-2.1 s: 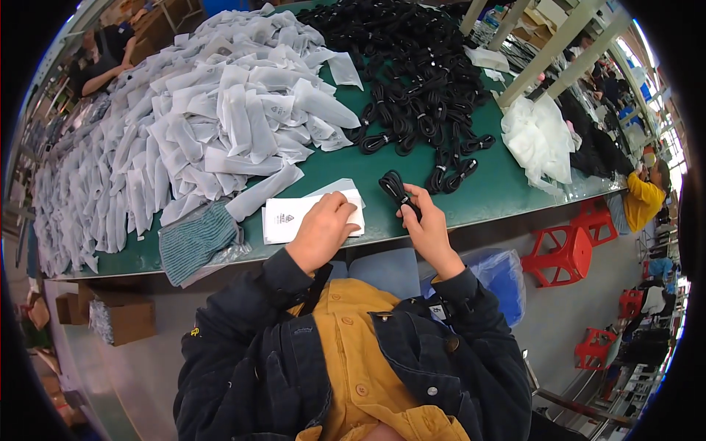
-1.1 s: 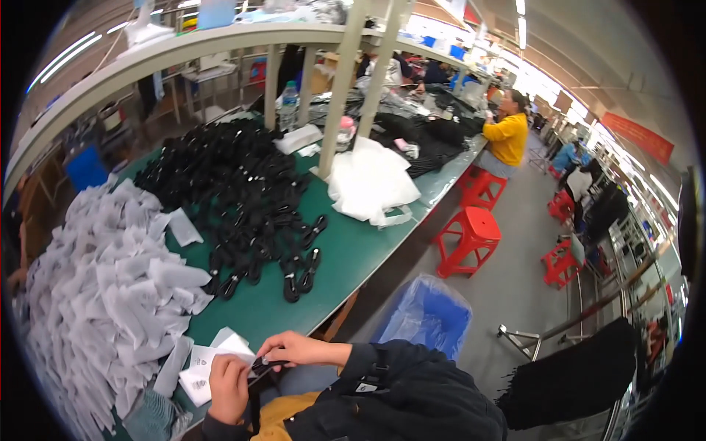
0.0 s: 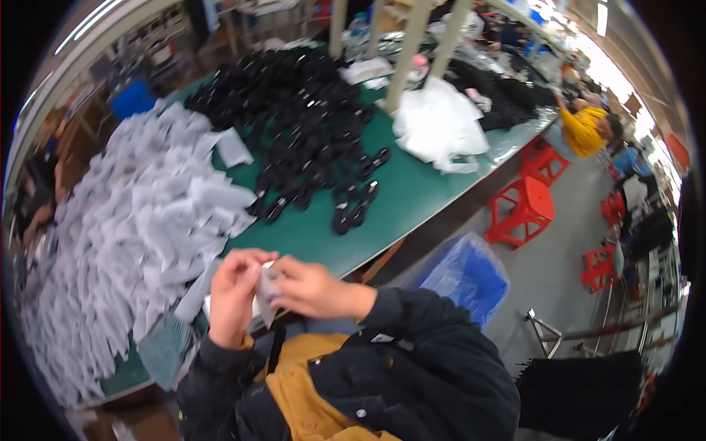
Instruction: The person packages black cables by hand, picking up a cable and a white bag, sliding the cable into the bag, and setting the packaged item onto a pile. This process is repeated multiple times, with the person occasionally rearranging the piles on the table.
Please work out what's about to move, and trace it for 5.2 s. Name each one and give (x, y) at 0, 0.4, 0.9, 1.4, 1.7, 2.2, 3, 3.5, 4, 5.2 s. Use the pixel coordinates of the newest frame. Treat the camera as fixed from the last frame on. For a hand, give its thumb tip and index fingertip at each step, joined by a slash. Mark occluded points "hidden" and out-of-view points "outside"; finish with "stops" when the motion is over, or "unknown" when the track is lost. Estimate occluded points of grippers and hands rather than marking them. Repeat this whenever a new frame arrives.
small white bag: (266, 294) (178, 247) stops
coiled black cable: (341, 214) (341, 201) (307, 251) (295, 282) (307, 287) (289, 287) hidden hidden hidden hidden
small white bag: hidden (231, 300) (231, 300) (220, 306) (214, 293) (215, 288) (193, 243) hidden hidden hidden
coiled black cable: (279, 205) (279, 205) (279, 205) (279, 205) (279, 205) (279, 205) (279, 205) (287, 220) (301, 256) (305, 294)
left hand: (247, 265)/(248, 266) (231, 283)/(224, 270) (274, 291)/(270, 289) (270, 291)/(266, 290) (273, 294)/(270, 292) (264, 287)/(260, 286) (185, 224)/(195, 218) (195, 260)/(190, 249) (276, 289)/(271, 287) (276, 301)/(273, 298)
right hand: (276, 301)/(270, 285) (334, 223)/(334, 213) (315, 248)/(309, 237) (307, 279)/(300, 271) (307, 279)/(305, 282) (300, 286)/(294, 276) (292, 208)/(278, 196) (293, 224)/(289, 212) (302, 270)/(299, 252) (303, 298)/(295, 287)

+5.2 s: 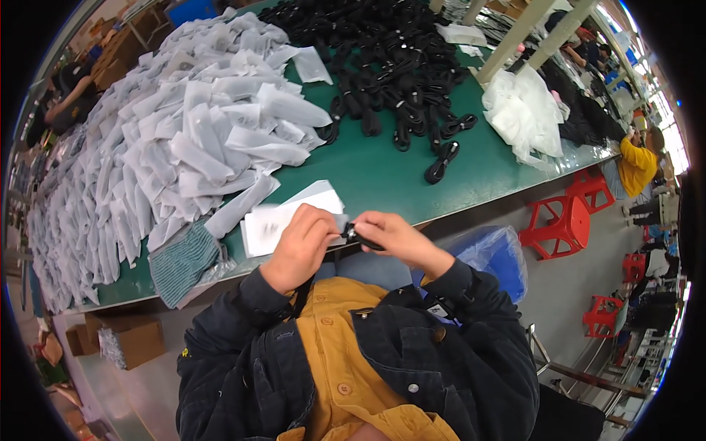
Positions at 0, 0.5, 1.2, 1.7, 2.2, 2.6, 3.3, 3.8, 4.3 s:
coiled black cable: (360, 235) (353, 217) hidden hidden hidden hidden hidden hidden hidden
small white bag: (296, 218) (326, 207) (307, 173) (295, 152) (295, 152) (295, 152) (295, 152) (295, 152) hidden
coiled black cable: (441, 162) (441, 162) (436, 166) (372, 182) (362, 191) (376, 191) (360, 228) (339, 196) hidden
small white bag: hidden hidden (331, 231) (331, 231) (331, 231) (292, 222) (315, 220) (386, 213) hidden
left hand: (329, 235)/(330, 231) (307, 206)/(305, 203) (290, 206)/(290, 196) (313, 219)/(309, 216) (308, 220)/(304, 220) (324, 215)/(319, 213) (329, 232)/(327, 229) (308, 187)/(305, 189) (244, 165)/(246, 127)
right hand: (357, 239)/(350, 224) (332, 225)/(338, 213) (434, 167)/(435, 156) (377, 194)/(383, 182) (364, 204)/(363, 184) (389, 206)/(383, 184) (355, 236)/(349, 220) (339, 215)/(334, 195) (375, 148)/(375, 132)

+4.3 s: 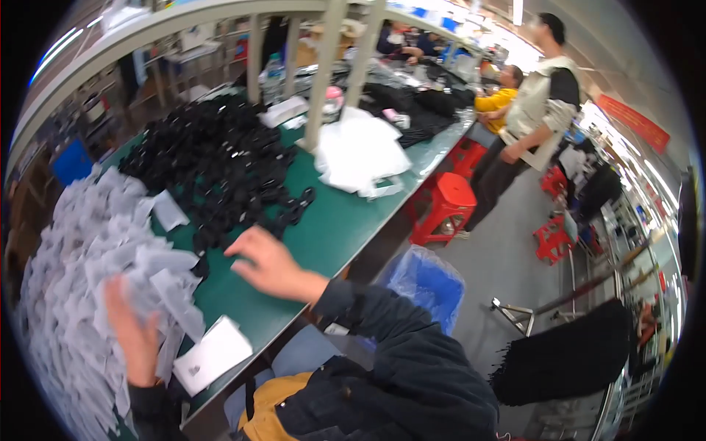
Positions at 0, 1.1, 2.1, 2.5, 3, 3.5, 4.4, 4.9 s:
coiled black cable: hidden (245, 280) (248, 301) (256, 302) (264, 322) (269, 314) (265, 326) (259, 331)
bunch of coiled black cables: (243, 198) (263, 215) stops
left hand: (155, 316)/(143, 285) (177, 329)/(176, 304) (231, 342)/(228, 342) (233, 336)/(230, 336) (231, 336)/(228, 336) (239, 337)/(236, 334) (232, 337)/(229, 335) (237, 348)/(236, 348)
right hand: (240, 264)/(234, 251) (250, 271)/(235, 260) (259, 310)/(256, 299) (267, 309)/(260, 297) (274, 326)/(265, 316) (276, 319)/(271, 311) (270, 328)/(270, 329) (260, 339)/(256, 329)

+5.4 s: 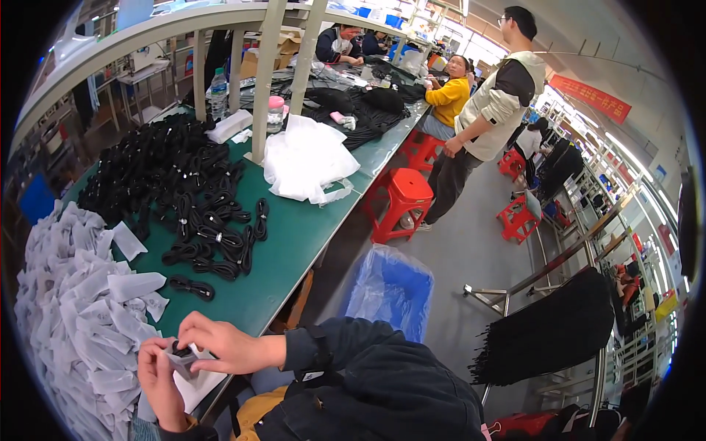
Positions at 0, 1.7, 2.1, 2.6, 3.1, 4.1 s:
coiled black cable: (192, 288) (209, 314) (215, 314) (218, 335) (223, 360) hidden
left hand: (163, 353)/(164, 354) (207, 373)/(202, 370) (214, 366)/(208, 366) (213, 366)/(208, 363) (208, 366)/(203, 365) (100, 346)/(98, 339)
right hand: (196, 364)/(189, 348) (220, 325)/(210, 305) (225, 323)/(216, 306) (231, 340)/(218, 323) (243, 356)/(221, 346) (197, 318)/(186, 298)

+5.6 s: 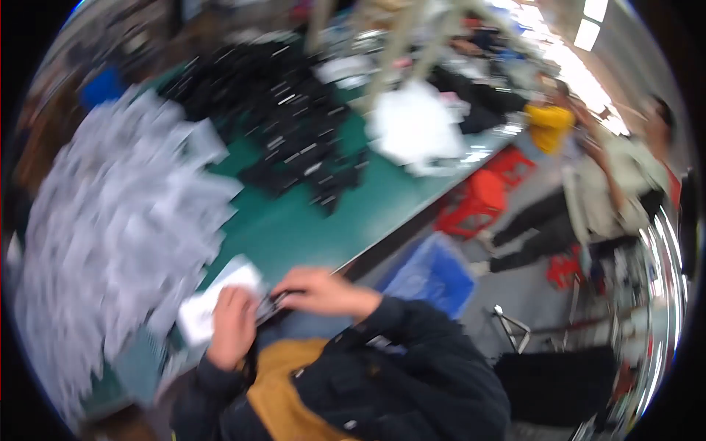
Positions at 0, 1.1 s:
coiled black cable: (274, 302) (248, 289)
small white bag: (218, 306) (244, 306)
left hand: (252, 304)/(249, 302) (221, 271)/(229, 265)
right hand: (285, 299)/(278, 289) (250, 303)/(236, 280)

